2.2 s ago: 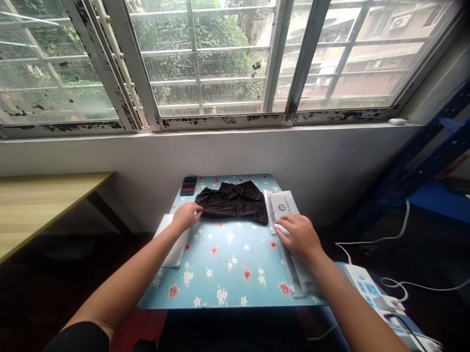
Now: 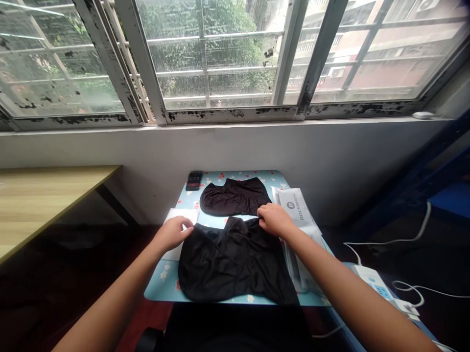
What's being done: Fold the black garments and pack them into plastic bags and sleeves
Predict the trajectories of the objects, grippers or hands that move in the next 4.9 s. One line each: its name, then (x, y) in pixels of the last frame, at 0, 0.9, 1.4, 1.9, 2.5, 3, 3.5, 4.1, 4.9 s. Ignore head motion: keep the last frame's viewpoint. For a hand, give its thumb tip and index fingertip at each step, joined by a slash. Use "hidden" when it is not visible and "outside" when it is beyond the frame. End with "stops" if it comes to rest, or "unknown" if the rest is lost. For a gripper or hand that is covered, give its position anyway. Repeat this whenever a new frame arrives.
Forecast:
black balaclava: (235, 262) (234, 273) (239, 269) (243, 270) (231, 263) (230, 265) (233, 265) (235, 257) (234, 262)
frosted plastic zip bag with logo: (178, 223) (178, 223) (178, 223) (178, 223) (178, 223) (178, 223) (178, 223) (178, 223) (174, 233)
left hand: (192, 227)/(192, 230) (181, 269)/(179, 270) (213, 268)/(222, 256) (223, 262)/(226, 243) (216, 252)/(223, 237) (216, 269)/(218, 239) (220, 266)/(223, 245) (226, 283)/(229, 269) (188, 242)/(183, 233)
right hand: (262, 219)/(259, 220) (273, 255)/(272, 255) (268, 268)/(271, 242) (253, 255)/(260, 232) (221, 294)/(220, 282) (247, 293)/(244, 284) (254, 279)/(253, 283) (242, 279)/(246, 270) (243, 257)/(241, 250)

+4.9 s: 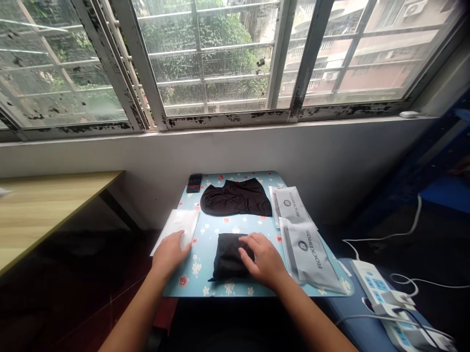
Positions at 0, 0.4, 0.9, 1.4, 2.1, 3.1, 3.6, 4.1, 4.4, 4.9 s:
black balaclava: (234, 257) (232, 258) (235, 267) (235, 280) (232, 278) (231, 273) (228, 274) (233, 275) (241, 274) (250, 276)
frosted plastic zip bag with logo: (177, 230) (180, 229) (222, 230) (227, 231) (228, 232) (229, 234) (232, 237) (235, 237) (244, 236) (240, 246)
left hand: (190, 241)/(185, 233) (175, 238)/(176, 240) (206, 240)/(210, 237) (215, 246)/(221, 241) (218, 245)/(224, 241) (223, 246)/(226, 235) (232, 242)/(228, 238) (235, 239)/(226, 250) (237, 239)/(241, 227) (245, 249)/(250, 235)
right hand: (242, 251)/(240, 246) (233, 257)/(229, 241) (237, 268)/(233, 245) (236, 259)/(235, 260) (228, 253)/(224, 251) (240, 251)/(240, 249) (234, 288)/(230, 260) (240, 276)/(237, 252) (252, 275)/(246, 257) (236, 316)/(232, 276)

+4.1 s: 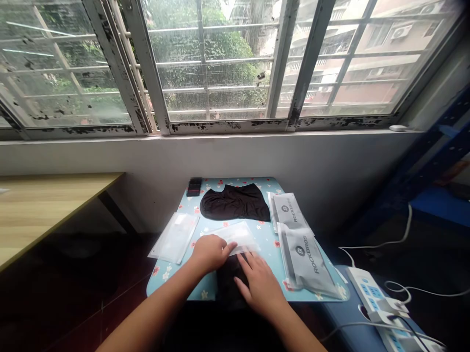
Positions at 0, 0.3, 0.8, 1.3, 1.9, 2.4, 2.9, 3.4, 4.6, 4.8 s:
black balaclava: (232, 279) (239, 277) (249, 279) (238, 275) hidden hidden hidden hidden hidden hidden
frosted plastic zip bag with logo: (235, 240) (243, 238) (238, 246) (240, 244) (235, 237) (233, 234) (235, 240) (233, 241) (239, 268) (240, 272)
left hand: (235, 242)/(225, 253) (237, 243)/(240, 230) (244, 253)/(249, 239) (244, 257)/(251, 244) (244, 258)/(251, 243) (238, 248)/(246, 242) (238, 249)/(247, 244) (210, 270)/(218, 264) (211, 288)/(219, 291) (203, 286)/(209, 287)
right hand: (238, 279)/(236, 255) (251, 278)/(245, 260) (235, 319)/(231, 279) (234, 276)/(228, 265) (230, 290)/(231, 266) (229, 275)/(230, 258) (230, 281)/(233, 259) (235, 292)/(224, 271) (257, 276)/(249, 274) (271, 276)/(264, 274)

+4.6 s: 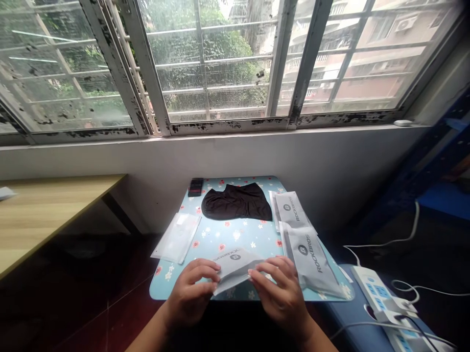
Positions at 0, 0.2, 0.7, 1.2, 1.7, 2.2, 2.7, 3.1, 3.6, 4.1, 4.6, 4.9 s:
black balaclava: hidden hidden (240, 283) (322, 234) hidden hidden hidden hidden hidden hidden hidden hidden
black balaclava: (236, 202) (236, 202) (236, 202) (236, 202) (236, 202) (236, 202) (230, 199) (223, 246) (225, 247) (228, 246) (229, 258) (230, 259)
frosted plastic zip bag with logo: (236, 267) (237, 271) (246, 283) (329, 231) (302, 242) (302, 247) stops
left hand: (212, 288)/(220, 291) (204, 286)/(210, 287) (200, 255)/(200, 257) (225, 228)/(226, 226) (205, 219)/(210, 215) (208, 212)/(210, 215) (202, 194)/(204, 195) (178, 256)/(184, 253) (192, 224)/(191, 216) (196, 224)/(194, 222) (179, 249)/(185, 246) (186, 245)/(182, 246)
right hand: (259, 275)/(250, 274) (273, 276)/(265, 274) (272, 300)/(267, 275) (318, 248)/(318, 238) (301, 253)/(288, 237) (259, 228)/(261, 223) (261, 209)/(256, 207) (266, 278)/(267, 273) (257, 222)/(249, 211) (252, 212)/(253, 207) (274, 258)/(279, 257) (263, 245)/(257, 238)

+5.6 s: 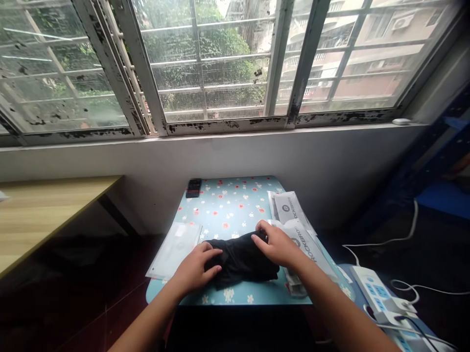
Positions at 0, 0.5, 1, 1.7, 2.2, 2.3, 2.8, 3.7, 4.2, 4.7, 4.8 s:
black balaclava: (239, 260) (232, 262) (232, 264) (232, 266) (232, 261) (233, 259) (234, 260) (231, 267) (230, 282) (222, 282) (222, 274)
frosted plastic zip bag with logo: (175, 249) (175, 249) (175, 249) (175, 249) (175, 249) (175, 249) (177, 250) (207, 226) (210, 231) stops
left hand: (219, 266)/(223, 252) (201, 227)/(206, 231) (218, 257)/(214, 259) (220, 283)/(223, 278) (220, 284)/(220, 277) (220, 282)/(221, 275) (198, 259)/(189, 239) (207, 237)/(214, 228) (206, 236)/(216, 228) (214, 241)/(223, 236) (216, 242)/(224, 239)
right hand: (255, 237)/(258, 237) (213, 273)/(212, 248) (226, 286)/(230, 279) (254, 284)/(244, 282) (243, 282)/(245, 284) (243, 280)/(240, 272) (247, 274)/(240, 269) (228, 252)/(226, 239) (224, 255)/(224, 257) (222, 253)/(219, 252) (223, 245)/(220, 245)

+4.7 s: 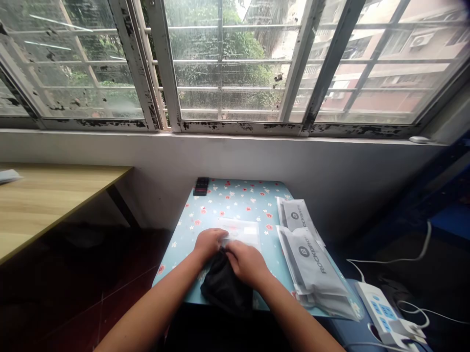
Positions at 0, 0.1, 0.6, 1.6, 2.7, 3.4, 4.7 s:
black balaclava: (228, 283) (228, 275) (229, 273) (230, 273) (234, 275) (235, 270) (227, 256)
frosted plastic zip bag with logo: (236, 233) (238, 232) (238, 230) (239, 230) (235, 241) (230, 243) (226, 243)
left hand: (220, 241)/(229, 237) (222, 242)/(230, 240) (226, 239)/(230, 240) (230, 243)/(232, 240) (234, 246)/(240, 238) (230, 240)/(235, 236) (231, 237)/(237, 231)
right hand: (230, 253)/(226, 252) (231, 246)/(227, 245) (232, 245)/(230, 244) (233, 248)/(231, 245) (235, 287)/(230, 260) (240, 285)/(234, 261) (218, 261)/(215, 243)

